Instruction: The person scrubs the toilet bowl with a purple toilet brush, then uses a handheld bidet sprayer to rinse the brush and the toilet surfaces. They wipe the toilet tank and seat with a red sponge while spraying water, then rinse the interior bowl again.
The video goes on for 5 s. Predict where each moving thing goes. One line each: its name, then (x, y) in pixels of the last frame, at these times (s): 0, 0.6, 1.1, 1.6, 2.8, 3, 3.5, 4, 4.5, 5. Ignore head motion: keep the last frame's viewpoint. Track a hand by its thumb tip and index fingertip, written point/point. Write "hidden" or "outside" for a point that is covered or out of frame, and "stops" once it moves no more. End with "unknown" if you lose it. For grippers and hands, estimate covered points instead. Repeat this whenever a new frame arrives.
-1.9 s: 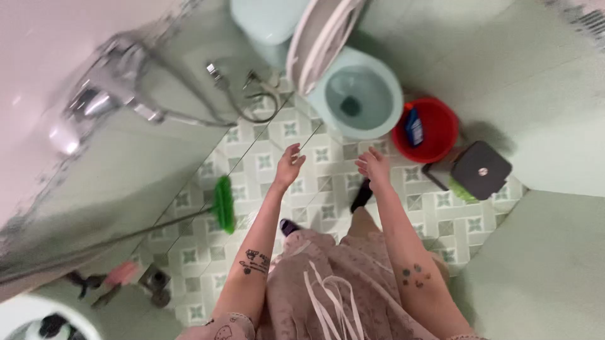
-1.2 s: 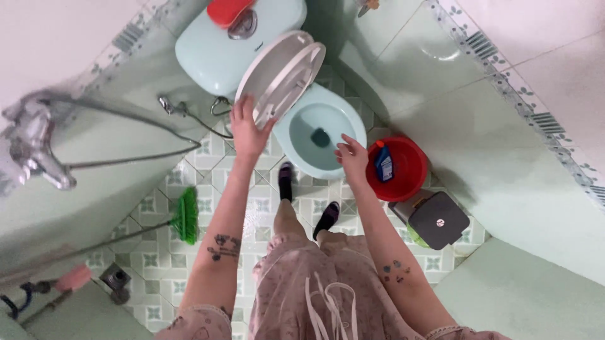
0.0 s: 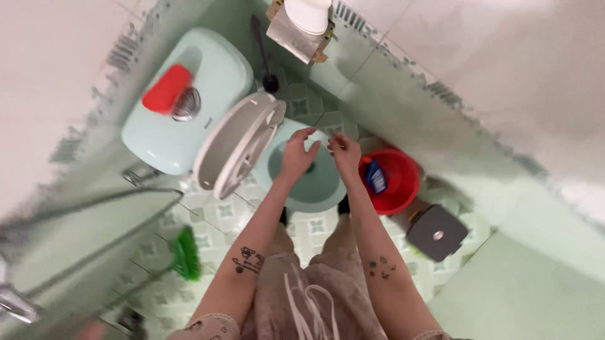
purple toilet brush: (264, 57) (264, 57) (264, 57) (265, 48) (330, 159) (316, 189) (283, 237) outside outside outside
left hand: (319, 143)/(314, 129) (323, 106)/(317, 101) (304, 73)/(296, 75) (261, 40)/(250, 43) (302, 189)/(296, 172) (263, 254)/(234, 239) outside outside/(237, 333) (243, 321)/(239, 310) outside/(243, 334)
right hand: (331, 140)/(332, 133) (340, 103)/(339, 95) (321, 91)/(319, 81) (315, 85)/(311, 78) (348, 166)/(348, 168) (333, 182)/(332, 186) (308, 205)/(312, 210) (273, 278)/(274, 274) (248, 288)/(251, 288) (251, 277)/(253, 282)

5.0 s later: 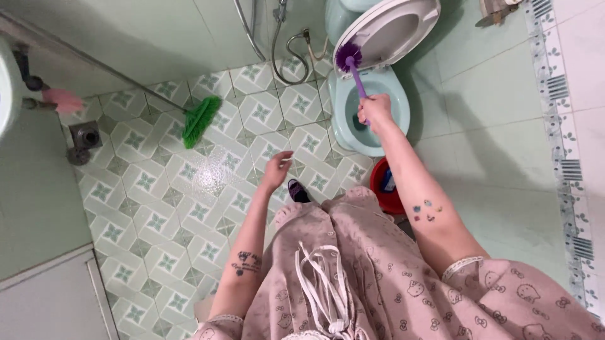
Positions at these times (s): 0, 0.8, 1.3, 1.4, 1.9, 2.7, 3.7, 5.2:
purple toilet brush: (357, 81) (362, 62) (362, 45) (362, 46) (406, 25) (416, 34) (421, 41) (341, 85)
left hand: (291, 161)/(294, 151) (302, 107)/(307, 101) (356, 76)/(356, 70) (356, 73)/(360, 69) (352, 57)/(355, 57) (386, 56)/(390, 44) (403, 77)/(400, 67) (339, 111)/(336, 109)
right hand: (363, 98)/(359, 104) (353, 105)/(356, 104) (342, 88)/(339, 83) (344, 86)/(345, 80) (380, 53)/(385, 49) (395, 61)/(398, 56) (409, 79)/(404, 74) (339, 100)/(331, 100)

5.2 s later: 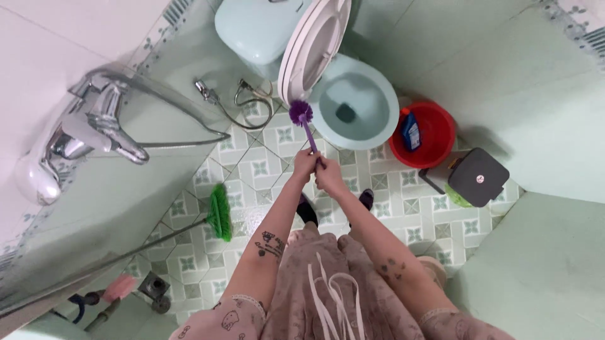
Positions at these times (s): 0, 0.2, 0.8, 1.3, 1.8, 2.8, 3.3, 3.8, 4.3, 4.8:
purple toilet brush: (309, 135) (327, 129) (367, 44) (369, 41) (339, 89) (311, 148) (324, 137) (337, 155) (370, 158) (378, 143)
left hand: (324, 153)/(320, 149) (338, 151)/(336, 149) (383, 74)/(371, 66) (384, 63)/(374, 60) (345, 116)/(338, 116) (326, 155)/(320, 150) (343, 152)/(329, 147) (353, 167)/(338, 163) (384, 171)/(370, 164) (354, 162)/(347, 157)
right hand: (319, 160)/(311, 164) (335, 161)/(332, 157) (383, 88)/(378, 79) (385, 70)/(377, 74) (342, 109)/(338, 107) (329, 182)/(327, 178) (348, 170)/(342, 165) (364, 184)/(363, 184) (388, 188)/(384, 177) (393, 167)/(393, 162)

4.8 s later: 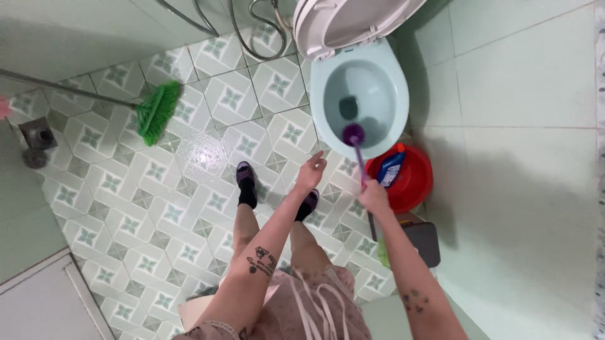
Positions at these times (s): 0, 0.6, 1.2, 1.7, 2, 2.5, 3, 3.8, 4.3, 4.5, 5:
purple toilet brush: (360, 160) (376, 148) (339, 113) (321, 130) (217, 121) (138, 85) (231, 126) (318, 121) (330, 145) (331, 146) (323, 118)
green broom with metal handle: (80, 93) (80, 93) (80, 93) (80, 93) (80, 93) (59, 81) (161, 80) (241, 131) (222, 163) (218, 175) (244, 170)
left hand: (325, 160)/(322, 151) (310, 177)/(311, 169) (282, 185)/(286, 178) (181, 140)/(180, 130) (121, 137)/(121, 130) outside (103, 69)/(97, 73) (251, 112)/(253, 115) (207, 163)/(217, 143) (169, 187)/(192, 176) (225, 205)/(216, 215)
right hand: (357, 192)/(360, 188) (380, 163)/(381, 163) (340, 134)/(339, 140) (307, 155)/(318, 152) (212, 147)/(219, 140) (146, 118)/(158, 110) (227, 157)/(237, 153) (317, 141)/(310, 144) (330, 163)/(331, 160) (332, 166)/(334, 161) (324, 143)/(326, 137)

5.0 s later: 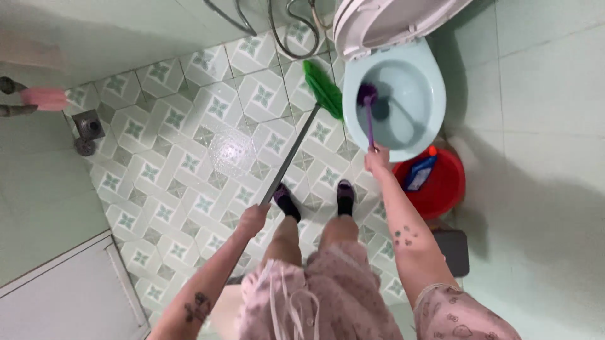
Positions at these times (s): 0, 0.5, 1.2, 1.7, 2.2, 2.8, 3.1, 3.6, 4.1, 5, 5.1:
purple toilet brush: (369, 121) (381, 143) (386, 119) (435, 115) (385, 110) (379, 149) (422, 170) (409, 181) (408, 190) (470, 114) (456, 97)
green broom with metal handle: (284, 169) (291, 192) (316, 154) (307, 174) (313, 159) (333, 161) (324, 163) (321, 158) (334, 157) (351, 152) (350, 154)
left hand: (274, 203)/(264, 211) (280, 245)/(280, 266) (322, 185)/(326, 205) (309, 224)/(307, 246) (320, 193)/(322, 210) (351, 196)/(354, 206) (341, 201)/(335, 200) (334, 225)/(336, 224) (353, 233)/(348, 224) (404, 216)/(391, 213) (403, 216)/(390, 211)
right hand: (369, 146)/(371, 139) (388, 165)/(384, 162) (385, 140)/(383, 141) (443, 137)/(448, 148) (382, 128)/(378, 128) (377, 171)/(372, 170) (428, 215)/(430, 201) (397, 230)/(406, 212) (402, 226)/(400, 218) (494, 139)/(496, 140) (478, 119)/(478, 111)

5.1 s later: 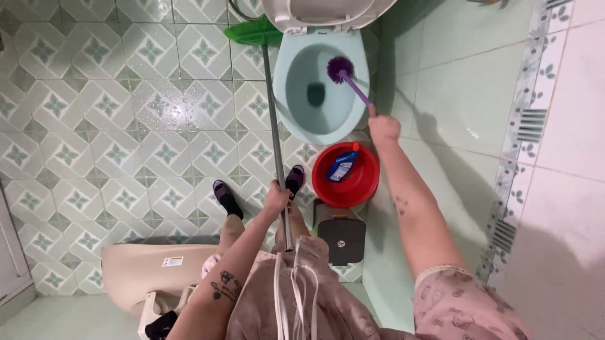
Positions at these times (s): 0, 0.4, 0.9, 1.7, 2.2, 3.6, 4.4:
purple toilet brush: (357, 91) (312, 115) (319, 129) (355, 94) (368, 121) (267, 165) (301, 108)
green broom with metal handle: (275, 132) (267, 137) (260, 139) (262, 138) (252, 142) (226, 152) (225, 142)
left hand: (288, 191)/(281, 185) (273, 198)/(262, 189) (265, 201)/(256, 189) (271, 194)/(259, 186) (258, 198)/(248, 188) (223, 209)/(217, 196) (211, 205)/(210, 196)
right hand: (369, 115)/(374, 109) (316, 133)/(314, 135) (324, 140)/(321, 144) (367, 134)/(367, 125) (364, 160)/(367, 151) (259, 213)/(264, 197) (299, 122)/(296, 125)

